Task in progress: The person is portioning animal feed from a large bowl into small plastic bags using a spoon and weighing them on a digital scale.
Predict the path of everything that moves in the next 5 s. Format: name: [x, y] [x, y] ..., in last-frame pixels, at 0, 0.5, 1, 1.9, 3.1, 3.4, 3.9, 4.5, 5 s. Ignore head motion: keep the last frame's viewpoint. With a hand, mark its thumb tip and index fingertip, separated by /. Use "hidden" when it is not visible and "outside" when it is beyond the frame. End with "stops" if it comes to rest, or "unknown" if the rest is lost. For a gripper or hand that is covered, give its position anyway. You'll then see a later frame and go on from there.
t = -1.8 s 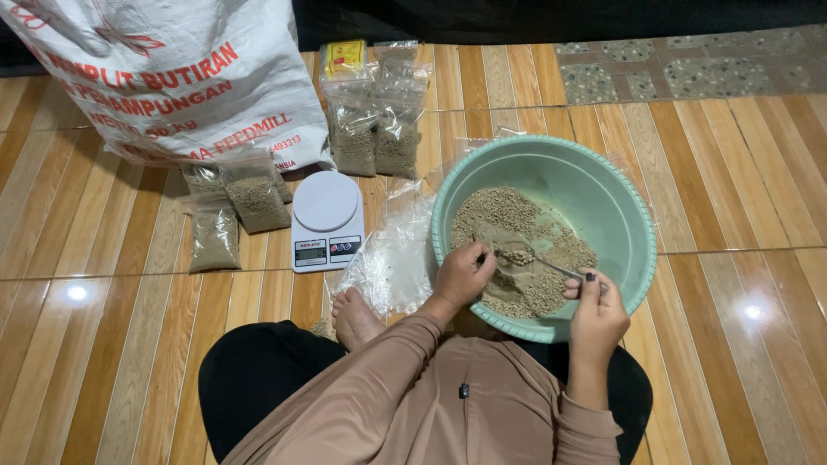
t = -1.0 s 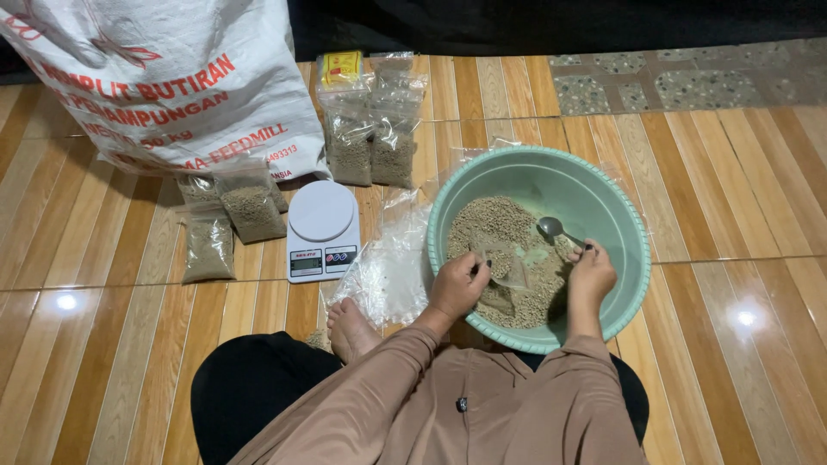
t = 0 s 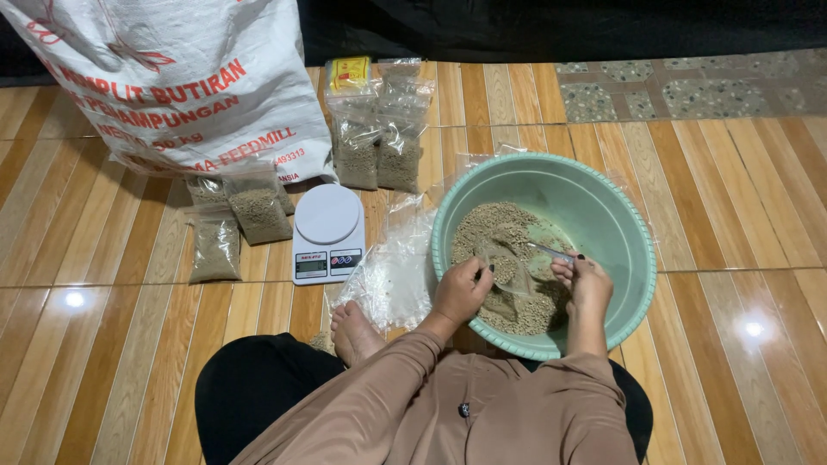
metal spoon: [543, 249] [563, 266] [546, 290] [573, 246] [532, 241] [542, 237] [554, 267] [536, 279] [512, 289]
right hand: [584, 256]/[576, 255] [619, 284]/[611, 276] [599, 310]/[588, 297] [604, 263]/[597, 253] [560, 249]/[556, 244] [578, 249]/[571, 244] [610, 287]/[600, 277] [570, 308]/[566, 289] [524, 303]/[516, 294]

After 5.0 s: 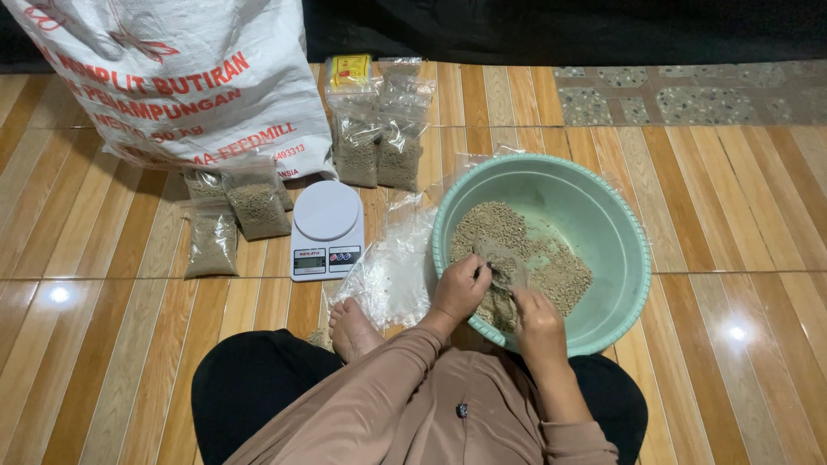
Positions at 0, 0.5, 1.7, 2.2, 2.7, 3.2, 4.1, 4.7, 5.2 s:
metal spoon: [509, 287] [510, 264] [562, 244] [529, 245] [522, 246] [535, 245] [545, 301] [530, 279] [566, 258]
right hand: [520, 301]/[513, 292] [525, 284]/[519, 269] [590, 260]/[586, 252] [556, 253]/[550, 248] [549, 247]/[538, 246] [573, 254]/[564, 252] [596, 310]/[587, 303] [554, 307]/[548, 291] [598, 273]/[589, 266]

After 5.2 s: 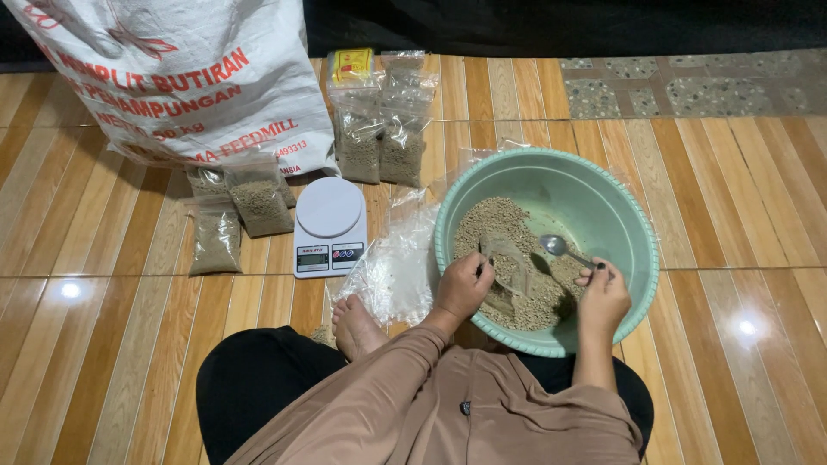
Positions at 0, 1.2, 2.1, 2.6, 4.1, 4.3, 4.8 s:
metal spoon: [571, 254] [536, 243] [556, 298] [533, 274] [530, 243] [529, 240] [554, 253]
right hand: [604, 269]/[595, 263] [567, 249]/[559, 245] [610, 313]/[601, 304] [554, 306]/[551, 290] [558, 247]/[552, 246] [563, 248]/[554, 245] [607, 268]/[601, 264]

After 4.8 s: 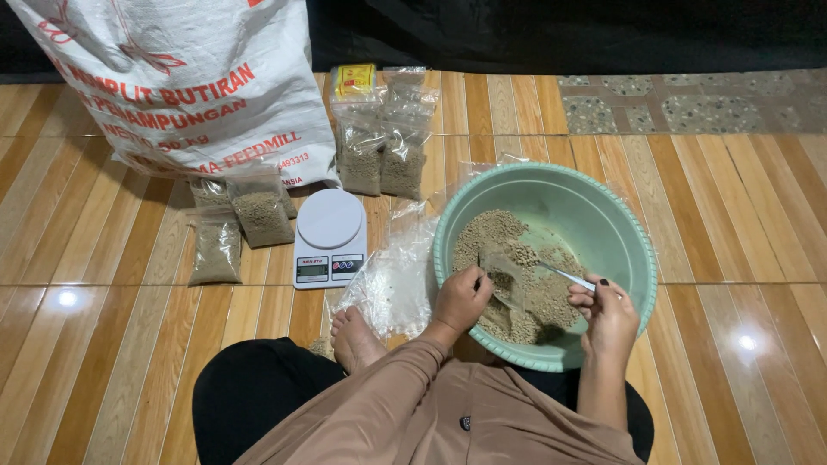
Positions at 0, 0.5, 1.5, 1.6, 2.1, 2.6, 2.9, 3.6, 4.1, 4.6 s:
metal spoon: [552, 267] [544, 314] [579, 276] [579, 272] [549, 266] [523, 254] [524, 250] [554, 265] [559, 310] [540, 305]
right hand: [605, 283]/[598, 278] [602, 331]/[590, 321] [622, 307]/[614, 297] [616, 290]/[605, 285] [575, 269]/[571, 269] [542, 257]/[538, 254] [550, 255]/[542, 252] [597, 276]/[591, 273] [608, 327]/[599, 319] [570, 324]/[566, 314]

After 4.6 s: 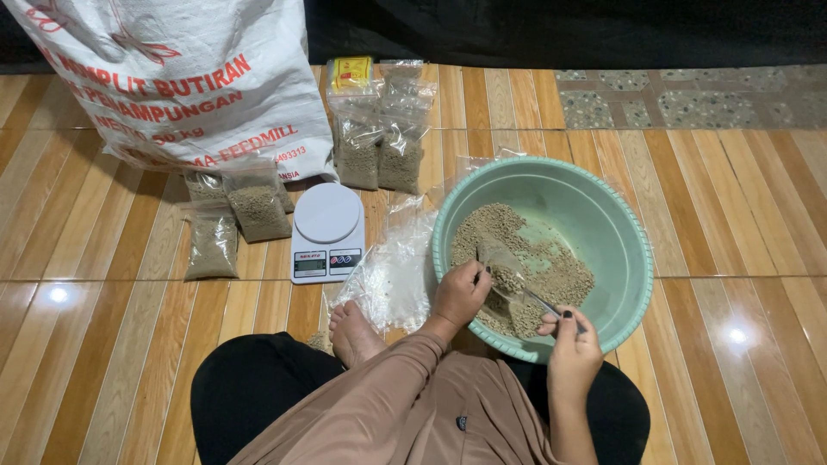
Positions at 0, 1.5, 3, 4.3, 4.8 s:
metal spoon: [538, 300] [515, 314] [588, 257] [520, 248] [542, 250]
right hand: [567, 318]/[563, 309] [527, 330]/[523, 315] [617, 274]/[607, 265] [542, 250]/[533, 246] [575, 257]/[564, 251]

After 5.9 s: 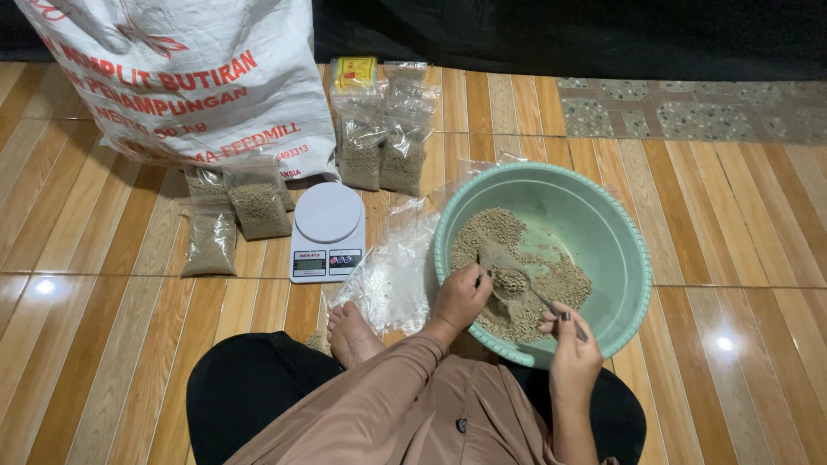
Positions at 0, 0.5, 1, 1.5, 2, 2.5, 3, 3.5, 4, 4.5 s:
metal spoon: [539, 297] [567, 279] [557, 254] [533, 234] [525, 248] [546, 245] [564, 291] [539, 298] [514, 302] [510, 292]
right hand: [565, 317]/[556, 306] [601, 302]/[589, 292] [588, 263]/[576, 259] [561, 246]/[550, 243] [551, 251]/[538, 249] [585, 255]/[571, 249] [616, 310]/[602, 299] [589, 317]/[575, 305] [526, 324]/[523, 312] [523, 303]/[518, 294]

